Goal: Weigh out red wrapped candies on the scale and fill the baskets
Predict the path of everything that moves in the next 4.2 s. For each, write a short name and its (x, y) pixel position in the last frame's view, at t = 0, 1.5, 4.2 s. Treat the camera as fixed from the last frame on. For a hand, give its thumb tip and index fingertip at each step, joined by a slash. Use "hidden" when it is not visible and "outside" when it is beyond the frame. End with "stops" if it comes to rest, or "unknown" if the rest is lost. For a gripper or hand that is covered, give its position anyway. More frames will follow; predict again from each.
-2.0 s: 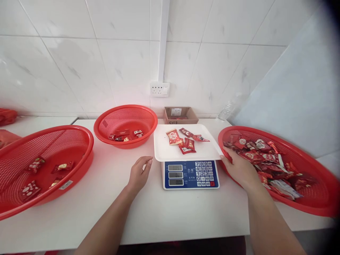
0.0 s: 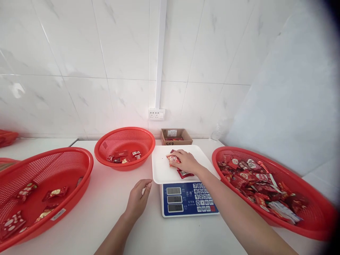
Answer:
orange and cream candy packet: (172, 159) (169, 163) (165, 167)
red candy packet with white label: (185, 174) (182, 172) (179, 177)
dark red oblong candy packet: (175, 152) hidden (170, 161)
red and white patterned candy: hidden (197, 163) (184, 167)

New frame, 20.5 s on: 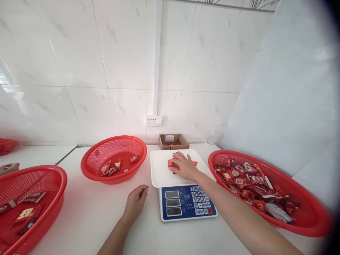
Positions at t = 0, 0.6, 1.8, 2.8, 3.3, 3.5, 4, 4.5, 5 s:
small orange-red candy: (194, 164) (194, 164) (194, 164) (194, 164) (190, 163) (194, 160) (190, 158) hidden hidden
right hand: (169, 167)/(169, 161) (206, 164)/(204, 156) (235, 195)/(231, 192) (223, 181)/(216, 174) (191, 164)/(186, 162) (193, 161)/(191, 161) (190, 159)/(185, 157) (184, 165)/(180, 165) (187, 163)/(184, 162)

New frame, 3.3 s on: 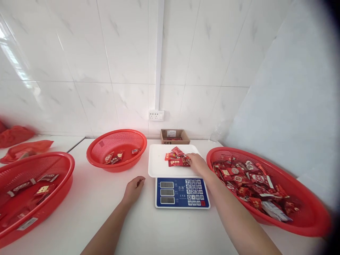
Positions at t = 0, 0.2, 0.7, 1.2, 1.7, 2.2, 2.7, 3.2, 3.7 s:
right hand: (189, 159)/(185, 156) (190, 155)/(189, 156) (187, 153)/(183, 152) (180, 159)/(178, 159) (185, 157)/(182, 157) (176, 155)/(172, 152) (168, 160)/(164, 156) (182, 150)/(182, 147) (183, 155)/(180, 143)

